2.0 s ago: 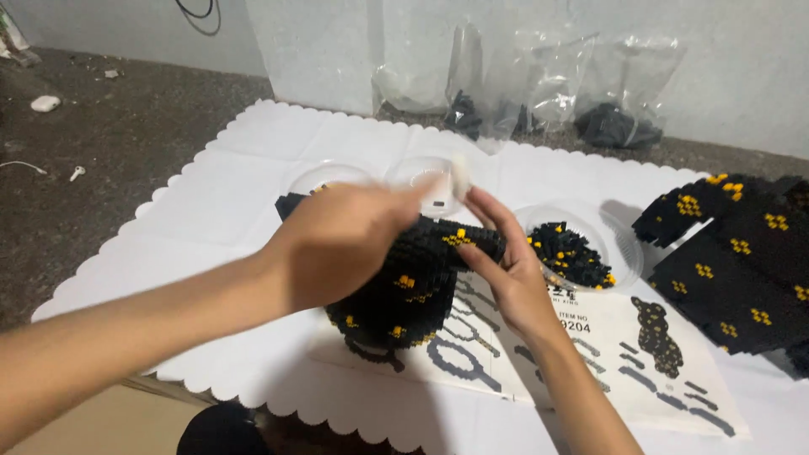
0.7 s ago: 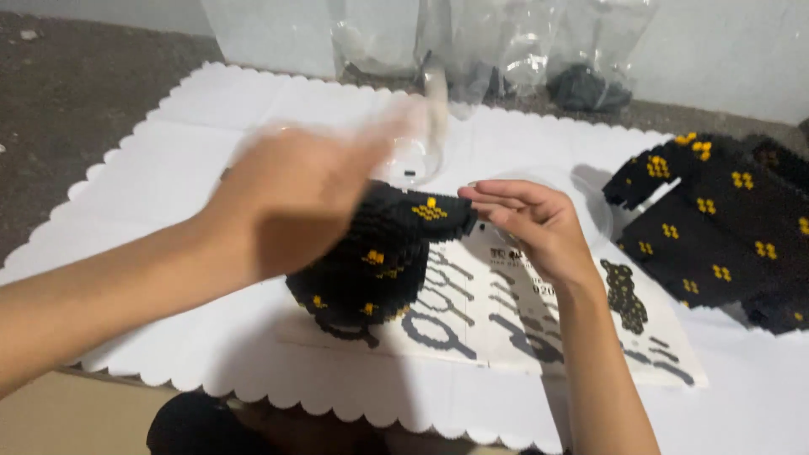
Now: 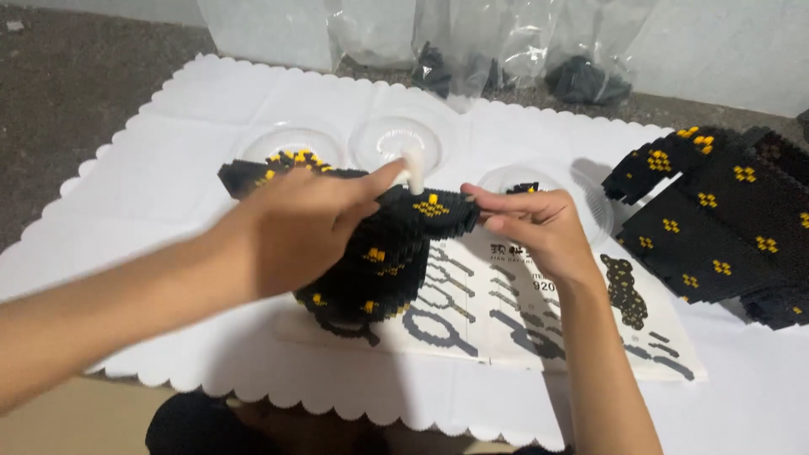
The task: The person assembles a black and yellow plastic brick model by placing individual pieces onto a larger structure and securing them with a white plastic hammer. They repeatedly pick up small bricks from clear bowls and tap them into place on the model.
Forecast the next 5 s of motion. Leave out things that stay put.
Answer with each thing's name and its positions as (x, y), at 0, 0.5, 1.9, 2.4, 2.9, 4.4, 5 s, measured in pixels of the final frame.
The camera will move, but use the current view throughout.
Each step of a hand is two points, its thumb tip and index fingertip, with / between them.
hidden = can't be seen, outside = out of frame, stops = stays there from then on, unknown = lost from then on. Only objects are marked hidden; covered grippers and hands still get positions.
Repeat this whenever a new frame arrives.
white plastic hammer: (412, 174) (407, 167) (163, 89) (137, 157) (155, 181) stops
black and yellow brick bear head: (369, 253) (367, 256) (349, 243) (355, 213) (361, 227) (372, 237) (371, 236)
left hand: (351, 198)/(408, 160) (320, 190)/(397, 156) (242, 190)/(233, 139) (252, 211)/(177, 215) (263, 231)/(187, 238) (258, 245)/(210, 240) (259, 244)/(211, 240)
right hand: (485, 224)/(479, 195) (482, 228)/(476, 199) (445, 233)/(442, 199) (459, 233)/(461, 206) (474, 269)/(468, 219) (543, 211)/(532, 191) (549, 198)/(540, 185)

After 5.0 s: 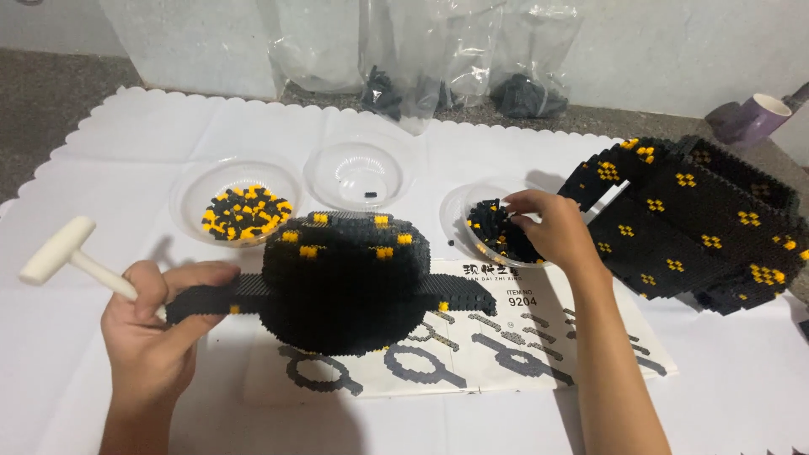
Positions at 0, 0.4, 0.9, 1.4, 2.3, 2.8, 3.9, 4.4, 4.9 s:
white plastic hammer: (78, 259) (79, 265) (75, 266) (73, 267) (71, 269) (79, 266) (219, 354) stops
left hand: (216, 307)/(155, 313) (217, 307)/(153, 314) (216, 311)/(156, 317) (218, 311)/(153, 318) (216, 311)/(154, 320) (220, 295)/(161, 314) (224, 232)/(226, 231) (231, 224)/(246, 208) (226, 196)/(225, 186)
right hand: (516, 218)/(505, 205) (509, 222)/(495, 206) (504, 232)/(490, 206) (521, 211)/(520, 190) (515, 225)/(507, 206) (495, 305)/(465, 260) (480, 277)/(461, 252) (487, 287)/(468, 259) (486, 297)/(462, 269)

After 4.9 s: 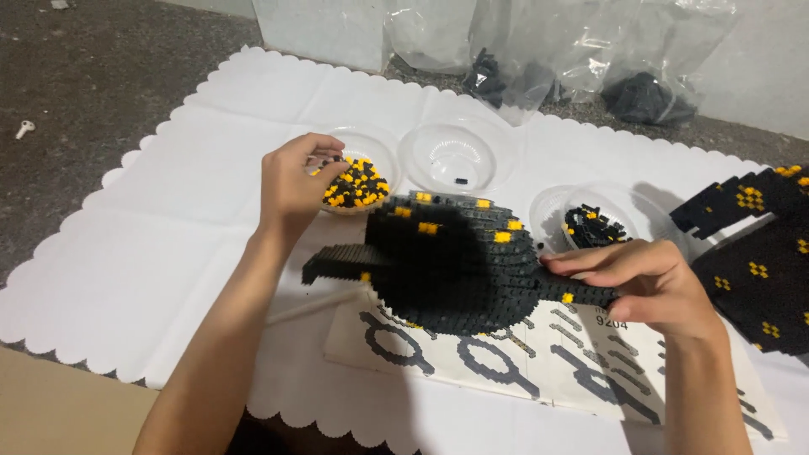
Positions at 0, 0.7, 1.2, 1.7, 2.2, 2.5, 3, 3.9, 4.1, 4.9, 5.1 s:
black and yellow brick bear head: (450, 263) (451, 264) (461, 278) (453, 258) (449, 262) (478, 298) (466, 285) (455, 266) (464, 263) (455, 263) (452, 262)
left hand: (343, 161)/(344, 152) (342, 138)/(343, 123) (530, 234)/(544, 231) (355, 209)/(366, 203) (360, 248)/(372, 228) (534, 296)/(534, 288) (552, 257)/(552, 263) (269, 216)/(280, 195) (266, 250)/(285, 245) (277, 249)/(302, 245) (299, 243)/(315, 238)
right hand: (608, 313)/(587, 278) (608, 310)/(590, 279) (610, 300)/(589, 270) (611, 294)/(592, 262) (609, 308)/(588, 272) (607, 314)/(585, 281) (610, 313)/(591, 283) (617, 305)/(595, 276) (619, 304)/(598, 272) (619, 303)/(594, 271) (615, 303)/(591, 269)

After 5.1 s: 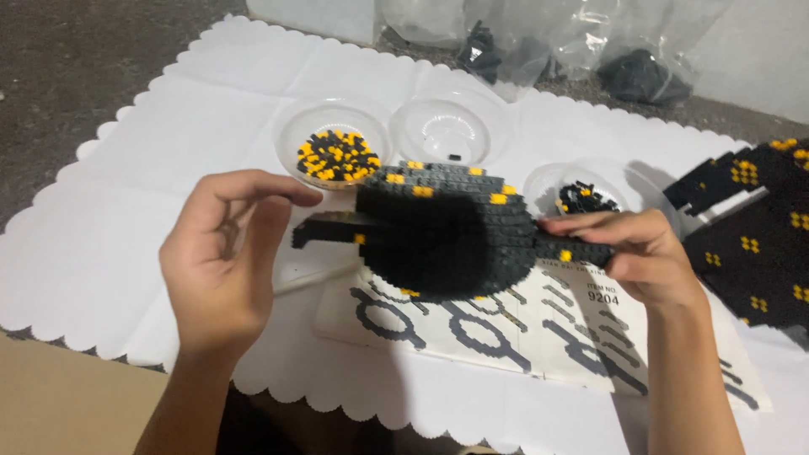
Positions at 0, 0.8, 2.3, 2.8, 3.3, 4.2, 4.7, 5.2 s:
black and yellow brick bear head: (445, 231) (456, 245) (492, 244) (488, 242) (489, 240) (493, 244) stops
left hand: (280, 197)/(298, 195) (486, 186)/(494, 208) (474, 219)/(460, 219) (464, 216)/(453, 221) (461, 214)/(443, 231) (408, 215)/(430, 251) (406, 228)/(431, 260) (413, 236)/(439, 267)

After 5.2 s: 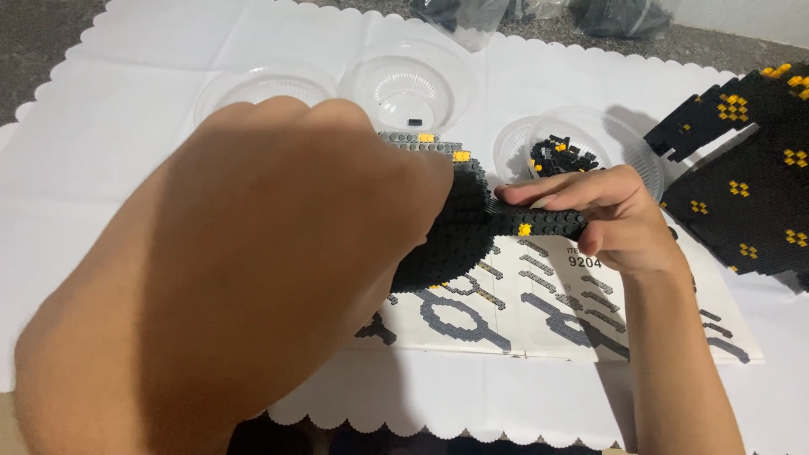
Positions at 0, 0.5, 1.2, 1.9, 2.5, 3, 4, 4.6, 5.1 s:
black and yellow brick bear head: (453, 227) (453, 227) (450, 230) (463, 253) (318, 184) (433, 257) (441, 259) (441, 261) (448, 260)
left hand: (328, 238)/(364, 275) (324, 234)/(366, 270) (285, 236)/(335, 266) (315, 229)/(358, 255) (467, 208)/(445, 233) (427, 202)/(440, 258) (473, 225)/(496, 243) (472, 226)/(483, 233) (484, 220)/(483, 229)

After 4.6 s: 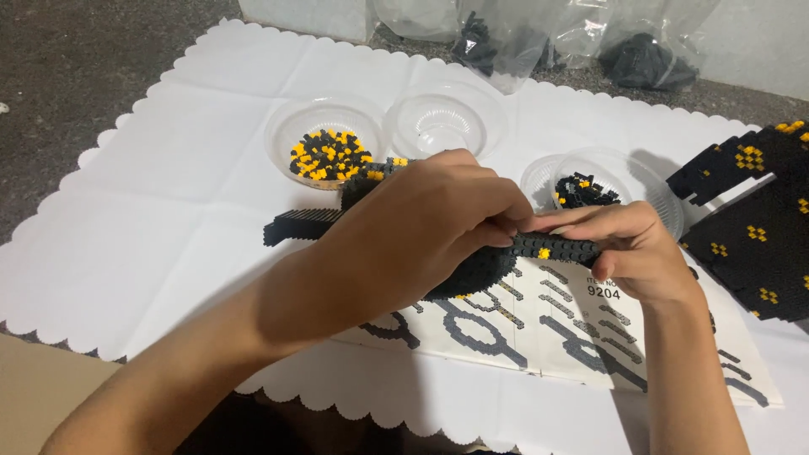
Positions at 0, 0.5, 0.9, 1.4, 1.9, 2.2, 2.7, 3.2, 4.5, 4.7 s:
white plastic hammer: (269, 290) (269, 290) (269, 290) (269, 290) (269, 290) (269, 290) (269, 290) (344, 336) (523, 300) (485, 283)
black and yellow brick bear head: (473, 268) (479, 267) (490, 265) (381, 192) (377, 194) (477, 249) (418, 229) (419, 229) (430, 232) (428, 227)
left hand: (505, 232)/(514, 237) (516, 227)/(514, 234) (462, 228)/(513, 243) (471, 233)/(514, 243) (473, 216)/(501, 238) (507, 203)/(527, 212) (273, 295)/(254, 256) (265, 383)/(274, 341) (419, 359)/(426, 323) (396, 352)/(403, 328)
right hand: (597, 271)/(562, 234) (598, 271)/(565, 236) (600, 272)/(565, 235) (596, 273)/(564, 237) (596, 265)/(565, 227) (535, 284)/(541, 196) (514, 257)/(524, 201) (511, 253)/(526, 192) (526, 257)/(558, 162) (524, 259)/(553, 164)

